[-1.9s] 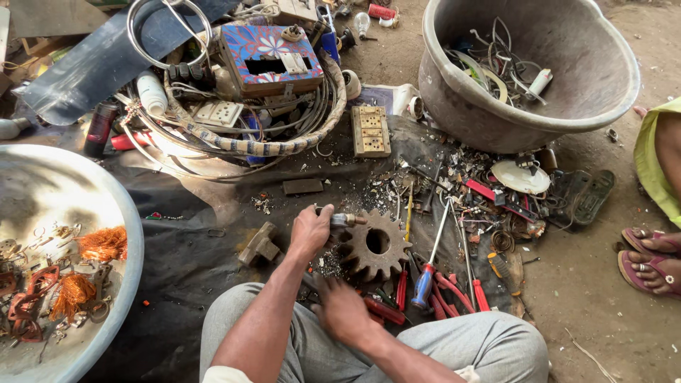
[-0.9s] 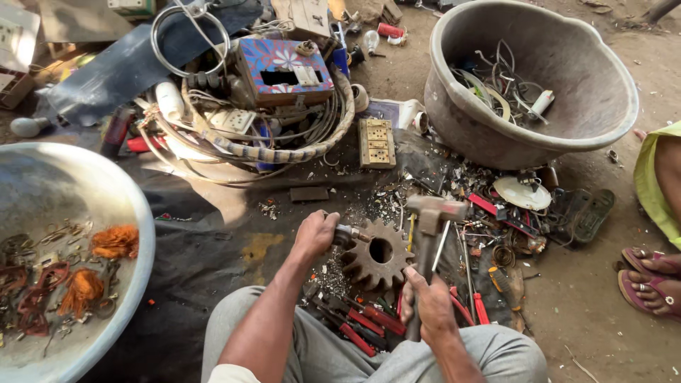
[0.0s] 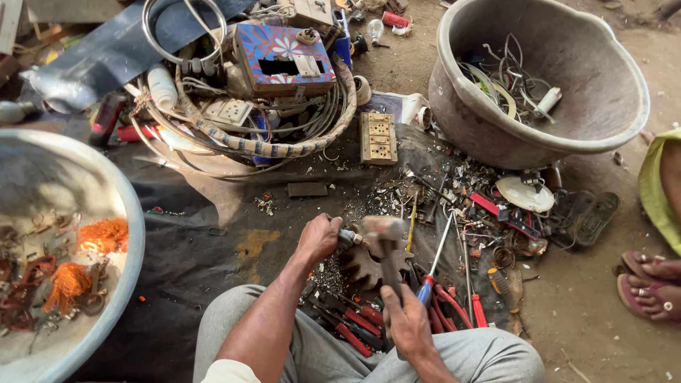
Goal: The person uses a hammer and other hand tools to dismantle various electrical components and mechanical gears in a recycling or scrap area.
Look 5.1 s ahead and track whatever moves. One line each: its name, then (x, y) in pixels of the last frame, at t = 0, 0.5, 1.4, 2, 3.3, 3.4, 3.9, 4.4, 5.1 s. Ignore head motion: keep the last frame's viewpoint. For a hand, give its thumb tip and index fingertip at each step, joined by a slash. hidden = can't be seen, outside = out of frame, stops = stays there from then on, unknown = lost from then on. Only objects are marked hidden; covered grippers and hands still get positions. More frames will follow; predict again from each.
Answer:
steel-handled hammer: (388, 264) (376, 266) (434, 251) (397, 252) (404, 269) (405, 268) (405, 266) (402, 263) (394, 260)
small cylindrical metal fitting: (348, 236) (344, 233) (358, 238) (353, 239) (362, 234) (363, 233) (355, 225) (351, 235) (351, 230)
round dark metal cap: hidden hidden hidden hidden (294, 235) (294, 235) (343, 203) (383, 193) (383, 193)
left hand: (337, 216)/(329, 226) (338, 216)/(329, 225) (339, 216)/(336, 228) (333, 217)/(330, 224) (359, 231)/(349, 227) (365, 242)/(361, 237) (355, 220)/(348, 218) (347, 234)/(346, 232) (346, 227)/(345, 225)
right hand: (388, 288)/(386, 300) (379, 290)/(380, 307) (420, 290)/(409, 289) (401, 285)/(400, 296) (396, 279)/(392, 291) (395, 279)/(393, 290) (392, 277)/(395, 288) (387, 279)/(391, 291) (388, 283)/(392, 281)

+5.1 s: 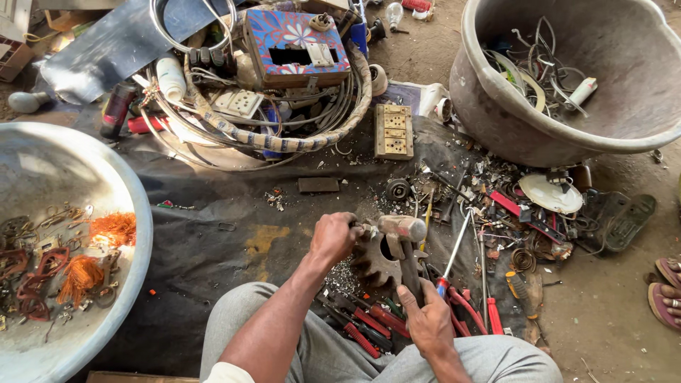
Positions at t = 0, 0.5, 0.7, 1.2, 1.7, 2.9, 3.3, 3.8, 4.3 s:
left hand: (358, 227)/(357, 225) (363, 237)/(354, 245) (354, 233)/(350, 250) (364, 232)/(350, 251) (362, 236)/(354, 249) (346, 240)/(359, 241) (346, 244)/(349, 246) stops

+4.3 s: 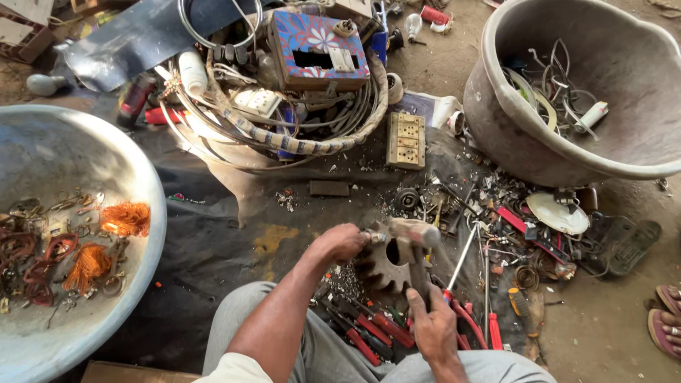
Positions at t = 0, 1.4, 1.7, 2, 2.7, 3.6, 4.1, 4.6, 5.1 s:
steel-handled hammer: (416, 268) (407, 268) (433, 266) (421, 271) (409, 289) stops
small cylindrical metal fitting: (371, 236) (368, 238) (374, 236) (376, 233) (368, 205) (351, 180) (351, 183) (376, 203) (387, 219)
left hand: (357, 245)/(360, 248) (372, 244)/(356, 249) (375, 239)/(357, 248) (373, 235)/(359, 241) (368, 210)/(355, 217) (350, 184)/(342, 194) (351, 185)/(341, 198) (373, 206)/(370, 206) (379, 222)/(384, 209)
right hand: (411, 293)/(413, 286) (406, 291)/(418, 280) (423, 292)/(425, 283) (416, 287)/(409, 290) (389, 251)/(395, 238) (380, 187)/(381, 187) (383, 185)/(383, 190) (457, 192)/(452, 181) (394, 230)/(396, 214)

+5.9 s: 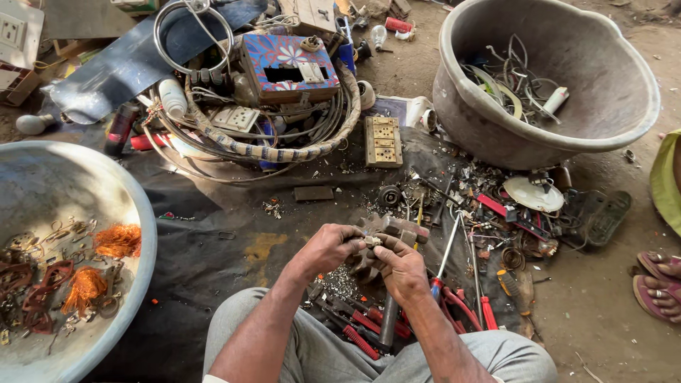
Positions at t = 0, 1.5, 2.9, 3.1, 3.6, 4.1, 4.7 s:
small cylindrical metal fitting: (369, 242) (311, 186) (318, 188) (357, 230) (373, 235) (354, 238) (353, 237)
left hand: (362, 243)/(363, 239) (314, 192)/(317, 198) (315, 203)/(321, 197) (346, 238)/(351, 228) (320, 230)/(331, 208) (343, 239)/(349, 234) (348, 246)/(347, 240)
right hand: (379, 248)/(376, 236) (470, 177)/(459, 173) (339, 179)/(340, 164) (368, 227)/(367, 215) (390, 239)/(388, 233) (393, 242)/(395, 232) (390, 267)/(389, 259)

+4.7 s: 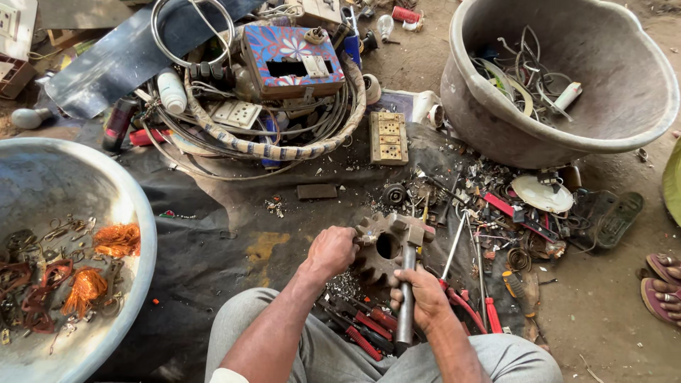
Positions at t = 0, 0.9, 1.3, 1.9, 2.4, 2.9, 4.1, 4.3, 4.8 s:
steel-handled hammer: (409, 268) (462, 284) (441, 253) (447, 253) (407, 257) (403, 269) (431, 263) (427, 263) (436, 270)
small cylindrical metal fitting: (362, 238) (365, 237) (366, 237) (367, 237) (365, 233) (366, 240) (364, 261) (364, 259) (365, 273)
left hand: (356, 247)/(355, 240) (354, 242)/(353, 243) (353, 242)/(352, 241) (357, 242)/(355, 243) (354, 239)/(352, 240) (362, 251)/(361, 236) (365, 286)/(356, 248) (366, 284)/(353, 251) (364, 290)/(348, 269)
right hand: (398, 270)/(398, 261) (423, 284)/(424, 277) (422, 272)/(431, 254) (425, 270)/(430, 263) (403, 283)/(412, 275) (399, 275)/(397, 287) (422, 260)/(420, 266) (419, 265)/(416, 271) (426, 266)/(424, 275)

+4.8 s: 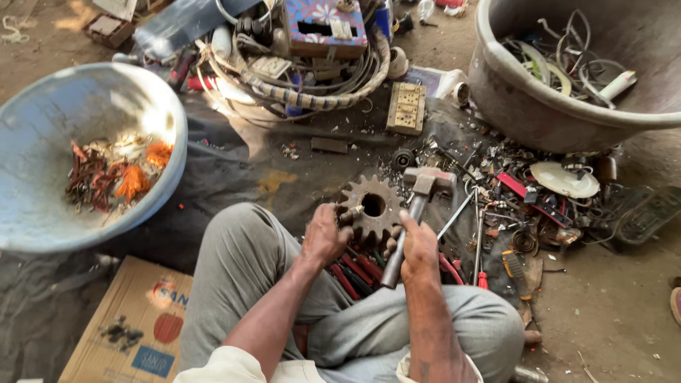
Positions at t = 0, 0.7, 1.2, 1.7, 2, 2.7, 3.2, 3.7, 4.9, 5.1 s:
steel-handled hammer: (413, 216) (394, 222) (382, 239) (378, 239) (453, 220) (500, 246) (411, 219) (386, 231) (415, 232) (413, 232)
small cylindrical metal fitting: (350, 214) (352, 210) (356, 204) (354, 204) (357, 204) (359, 204) (355, 203) (355, 204) (346, 202) (348, 199)
left hand: (347, 229)/(336, 208) (343, 218)/(343, 216) (345, 215)/(350, 210) (341, 211)/(347, 208) (342, 212)/(345, 210) (342, 214)/(346, 212) (340, 210)/(342, 210) (341, 213)/(343, 210) (328, 201)/(320, 209) (336, 190)/(328, 194)
right hand: (403, 211)/(402, 220) (384, 233)/(391, 239) (369, 244)/(377, 251) (369, 239)/(377, 254) (428, 255)/(406, 257) (472, 257)/(435, 243) (396, 234)/(396, 241) (381, 247)/(382, 261) (400, 246)/(422, 236) (402, 240)/(421, 223)

